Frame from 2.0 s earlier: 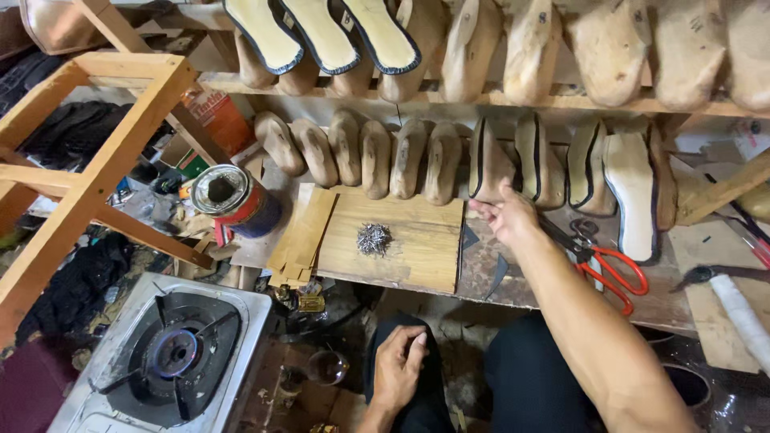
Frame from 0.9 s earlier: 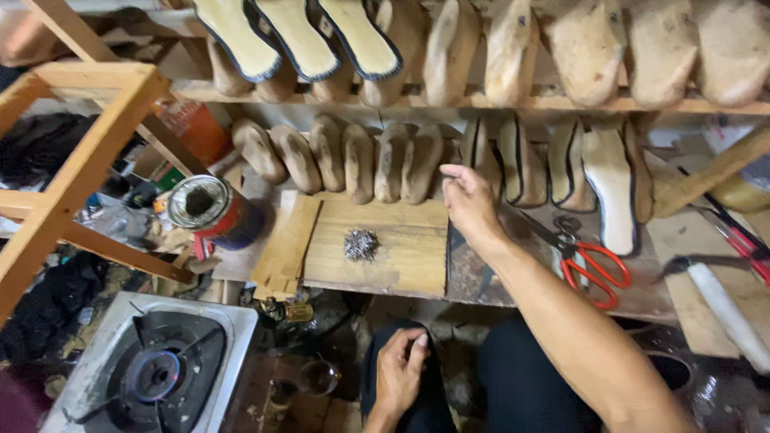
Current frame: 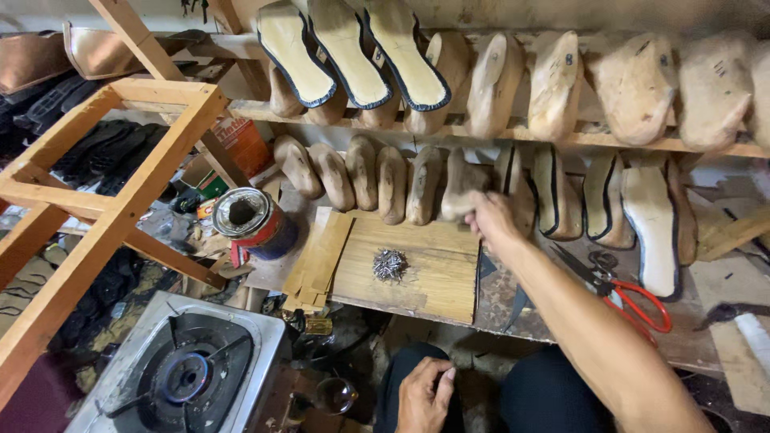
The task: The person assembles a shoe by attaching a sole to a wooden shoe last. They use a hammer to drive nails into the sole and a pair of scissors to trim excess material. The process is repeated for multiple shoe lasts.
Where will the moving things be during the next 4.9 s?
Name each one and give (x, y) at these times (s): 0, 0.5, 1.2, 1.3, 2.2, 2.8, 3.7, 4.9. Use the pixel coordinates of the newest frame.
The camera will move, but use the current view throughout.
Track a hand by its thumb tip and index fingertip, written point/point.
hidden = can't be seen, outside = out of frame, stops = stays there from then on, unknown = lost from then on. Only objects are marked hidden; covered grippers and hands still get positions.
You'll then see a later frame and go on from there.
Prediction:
wooden shoe last: (463, 186) (451, 344) (498, 401) (503, 403) (471, 388) (493, 399) (491, 400) (493, 417)
cream sole with black edging: (407, 54) (407, 54) (674, 109) (655, 279) (553, 415) (509, 401) (499, 399) (491, 398)
left hand: (450, 373)/(449, 369) (465, 386)/(429, 321) (457, 418)/(479, 375) (459, 426)/(483, 375) (442, 412)/(433, 367) (445, 417)/(437, 364) (446, 414)/(427, 356) (422, 399)/(421, 378)
right hand: (472, 196)/(476, 193) (499, 285)/(502, 254) (667, 235)/(744, 196) (626, 325)/(665, 303) (520, 432)/(490, 405) (478, 416)/(473, 395) (464, 412)/(467, 388) (558, 415)/(549, 397)

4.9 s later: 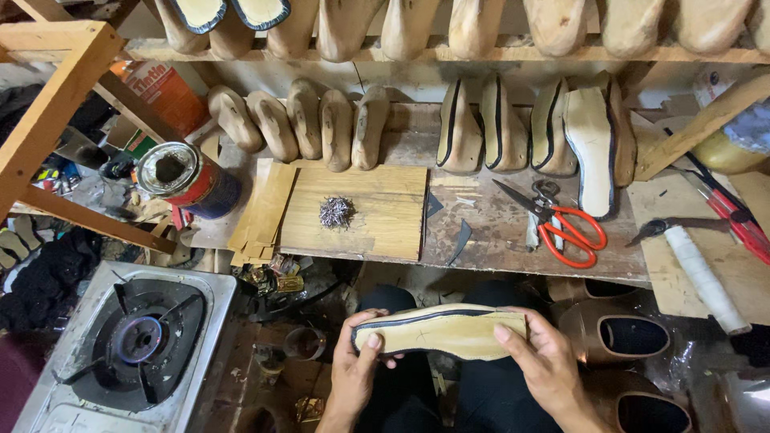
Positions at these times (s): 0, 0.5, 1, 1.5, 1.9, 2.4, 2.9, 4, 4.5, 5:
wooden shoe last: (440, 340) (442, 326) (442, 321) (442, 322) (448, 322) (454, 312) (459, 313) (447, 320) (443, 316) (452, 316)
cream sole with black edging: (440, 325) (442, 320) (444, 313) (442, 312) (449, 314) (464, 303) (467, 305) (448, 311) (448, 307) (453, 307)
hammer with white-wrapped handle: (693, 262) hidden hidden hidden hidden hidden hidden (677, 242) (436, 332) (419, 327)
left hand: (376, 333)/(377, 314) (396, 309)/(392, 302) (400, 303)/(397, 298) (403, 300)/(398, 294) (400, 300)/(398, 293) (400, 299)/(396, 293) (398, 306)/(396, 294) (405, 295)/(400, 293) (399, 299)/(397, 292) (398, 305)/(397, 289)
right hand: (503, 333)/(496, 319) (486, 286)/(489, 263) (372, 230)/(363, 224) (379, 261)/(376, 252) (388, 293)/(388, 292) (384, 297)/(389, 296) (381, 304)/(390, 303) (674, 270)/(692, 249) (430, 354)/(431, 319) (428, 354)/(428, 322)

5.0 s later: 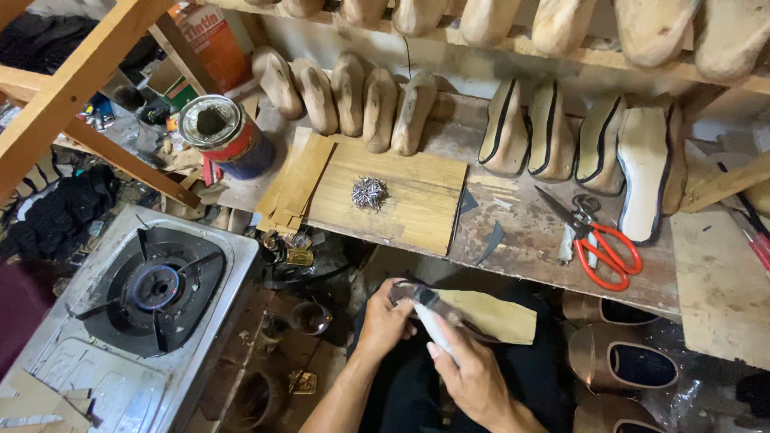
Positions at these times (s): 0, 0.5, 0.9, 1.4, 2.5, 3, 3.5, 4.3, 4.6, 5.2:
wooden shoe last: (467, 321) (463, 324) (468, 334) (490, 356) (427, 358) (430, 352) (467, 370) (467, 378) stops
cream sole with black edging: (469, 313) (466, 316) (471, 324) (480, 336) (423, 355) (423, 349) (463, 368) stops
hammer with white-wrapped handle: (436, 327) (473, 346) outside outside outside outside outside outside outside (538, 410)
left hand: (413, 301)/(414, 285) (418, 299)/(413, 290) (415, 311)/(413, 300) (444, 383)/(443, 346) (415, 310)/(425, 307) (416, 306)/(425, 305) (476, 322)/(479, 311) (474, 341)/(482, 333) (470, 338)/(477, 333) (471, 336)/(476, 334)
right hand: (440, 356)/(444, 324) (469, 374)/(479, 339) outside/(553, 391) (520, 353)/(523, 324) (399, 222)/(398, 213) (389, 218)/(385, 212) (497, 318)/(491, 312) (481, 340)/(485, 340) (499, 382)/(507, 372) (520, 410)/(533, 376)

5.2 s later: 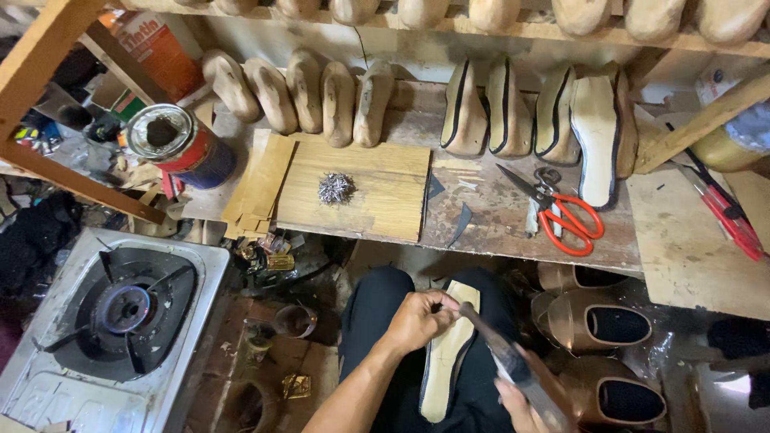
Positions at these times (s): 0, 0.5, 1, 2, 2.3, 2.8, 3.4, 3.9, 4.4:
wooden shoe last: (452, 354) (453, 352) (452, 353) (452, 348) (451, 344) (457, 331) (421, 321) (413, 338) (416, 324)
cream sole with black edging: (449, 351) (448, 351) (447, 352) (447, 346) (446, 342) (445, 329) (398, 262) (412, 277) (404, 250)
hammer with white-wrapped handle: (520, 375) (500, 341) (516, 385) (507, 395) stops
red-handled scissors: (544, 201) (544, 201) (544, 201) (544, 201) (544, 201) (544, 201) (544, 201) (541, 198) (498, 307)
left hand: (451, 314)/(456, 312) (453, 313)/(456, 311) (454, 319)/(455, 312) (459, 327)/(453, 305) (458, 325)/(452, 305) (442, 305)/(437, 283) (417, 285)/(410, 258) (415, 300)/(416, 283) (398, 267)/(403, 252)
right hand: (504, 379)/(513, 345) (494, 353)/(496, 333) (509, 370)/(508, 349) (461, 292)/(463, 287) (377, 181)/(373, 170) (489, 295)/(490, 273) (491, 319)/(497, 287) (562, 237)/(566, 207) (482, 355)/(487, 342)

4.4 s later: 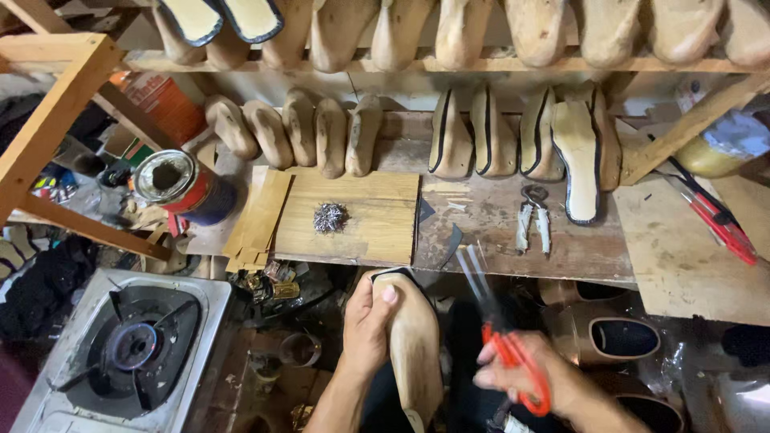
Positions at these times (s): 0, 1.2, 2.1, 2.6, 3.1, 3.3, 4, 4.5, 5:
wooden shoe last: (411, 346) (426, 366) (445, 371) (360, 311) (344, 322) (339, 331) (349, 335) (436, 329) (430, 349)
cream sole with black edging: (397, 273) (414, 297) (454, 308) (402, 292) (352, 290) (345, 300) (357, 304) (387, 302) (417, 299)
red-handled scissors: (496, 325) (468, 348) (500, 304) (474, 338) (474, 350) (480, 360) (478, 366) (529, 295) (523, 326)
left hand: (391, 290)/(397, 275) (402, 315)/(414, 299) (424, 318)/(446, 308) (423, 341)/(421, 317) (414, 350)/(411, 320) (414, 365)/(411, 333) (419, 384)/(413, 340) (445, 405)/(449, 361) (348, 318)/(353, 296)
right hand: (484, 375)/(489, 361) (470, 366)/(478, 346) (479, 328)/(478, 336) (459, 363)/(464, 358) (471, 381)/(477, 352) (481, 388)/(487, 365) (482, 393)/(492, 369) (518, 327)/(496, 310) (507, 342)/(504, 350)

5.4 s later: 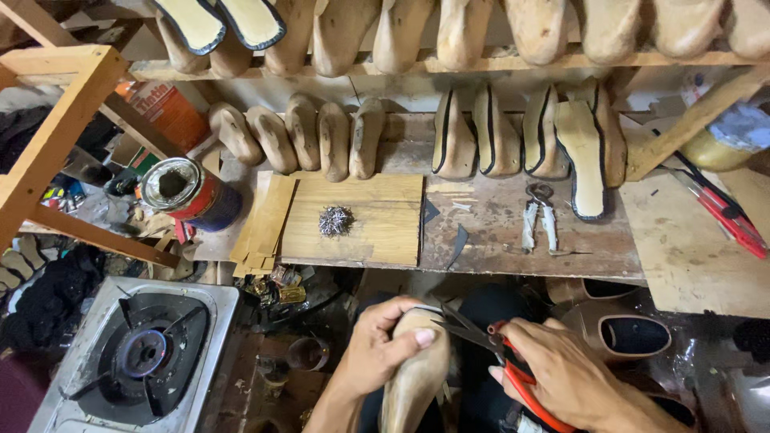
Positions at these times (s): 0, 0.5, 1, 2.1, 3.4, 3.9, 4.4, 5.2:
wooden shoe last: (416, 373) (421, 389) (422, 362) (404, 133) hidden (414, 134) stops
cream sole with black edging: (423, 308) (435, 333) (426, 294) (387, 131) hidden (402, 131) stops
red-handled scissors: (498, 346) (506, 353) (523, 226) stops
wooden shoe last: (366, 137) (366, 137) (366, 137) (366, 137) (356, 136) (415, 313) (447, 326) (413, 322)
cream sole with black edging: (581, 158) (581, 158) (581, 158) (581, 158) (581, 158) (581, 158) (625, 180) (479, 322)
left hand: (428, 337)/(432, 319) (448, 367)/(450, 349) (432, 317)/(432, 305) (417, 311)/(416, 310) (413, 307)/(411, 305) (431, 351)/(402, 292) (412, 334)/(431, 303) (398, 342)/(391, 299)
right hand: (493, 373)/(496, 336) (519, 377)/(524, 351) (525, 248)/(540, 228) (415, 155)/(406, 162) (361, 131)/(380, 101) (552, 239)/(539, 216) (636, 194)/(644, 181) (454, 338)/(448, 322)

